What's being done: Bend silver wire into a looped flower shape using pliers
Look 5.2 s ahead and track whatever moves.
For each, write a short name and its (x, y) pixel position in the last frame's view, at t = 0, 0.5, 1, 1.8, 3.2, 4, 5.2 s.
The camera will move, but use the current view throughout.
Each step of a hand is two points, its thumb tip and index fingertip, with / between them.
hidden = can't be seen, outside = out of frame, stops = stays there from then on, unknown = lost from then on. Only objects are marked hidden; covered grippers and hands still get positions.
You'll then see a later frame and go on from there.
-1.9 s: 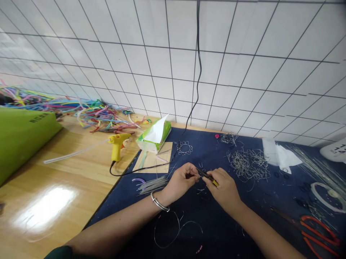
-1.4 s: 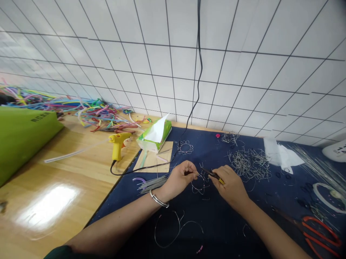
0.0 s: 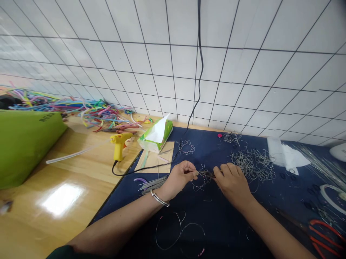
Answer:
right hand: (218, 176)/(215, 169) (219, 176)/(215, 170) (219, 176)/(215, 169) (218, 176)/(215, 170) (214, 177)/(216, 172) (212, 180)/(218, 182) (216, 179)/(220, 180)

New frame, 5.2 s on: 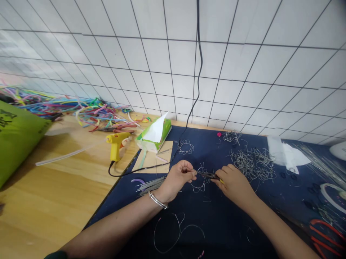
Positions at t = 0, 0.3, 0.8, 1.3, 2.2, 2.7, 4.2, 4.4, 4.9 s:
left hand: (196, 172)/(193, 170) (196, 173)/(194, 170) (198, 176)/(196, 171) (199, 178)/(198, 172) (201, 178)/(199, 176) (200, 177)/(198, 175) stops

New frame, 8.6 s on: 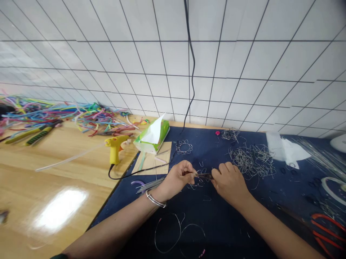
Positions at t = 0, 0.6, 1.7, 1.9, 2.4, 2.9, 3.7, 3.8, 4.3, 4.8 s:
looped silver wire flower: (197, 179) (196, 179) (197, 182) (196, 183) (193, 188) (191, 189) (195, 187) (195, 187) (195, 186) (196, 181)

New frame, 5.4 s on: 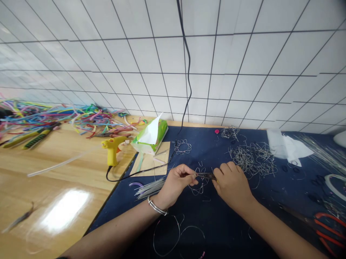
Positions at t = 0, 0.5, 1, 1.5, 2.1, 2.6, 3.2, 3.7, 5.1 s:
yellow-handled pliers: (209, 175) (209, 176) (209, 177) (210, 177) (210, 177) (213, 173) (220, 172) (225, 179) (220, 169)
right hand: (215, 177)/(218, 177) (216, 178)/(218, 179) (215, 178)/(218, 180) (215, 178)/(218, 181) (217, 179)/(219, 181) (218, 174)/(221, 176) (224, 174)/(227, 174) (229, 181)/(233, 181) (225, 170)/(227, 170)

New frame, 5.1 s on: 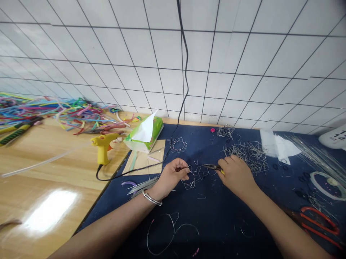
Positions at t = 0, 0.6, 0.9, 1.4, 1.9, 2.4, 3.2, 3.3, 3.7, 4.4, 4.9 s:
yellow-handled pliers: (215, 167) (220, 168) (217, 173) (215, 171) (207, 165) (203, 169) (209, 173) (208, 175) (209, 172) (206, 170) (204, 169)
looped silver wire flower: (191, 177) (190, 177) (190, 178) (190, 177) (190, 176) (190, 181) (194, 181) (194, 181) (195, 181) (195, 173) (195, 171)
left hand: (190, 169)/(188, 168) (190, 170)/(188, 168) (189, 170)/(188, 168) (190, 169)/(188, 168) (189, 167)/(187, 167) (192, 173)/(193, 163) (189, 171)/(188, 169) (189, 172)/(188, 170) (191, 171)/(190, 163) (188, 166)/(188, 167) (189, 167)/(187, 167)
right hand: (219, 168)/(222, 168) (225, 169)/(227, 169) (223, 175)/(224, 174) (219, 172)/(221, 173) (213, 164)/(214, 166) (214, 164)/(213, 169) (205, 176)/(210, 181) (203, 178)/(209, 182) (203, 174)/(210, 181) (211, 174)/(215, 175) (213, 173)/(214, 174)

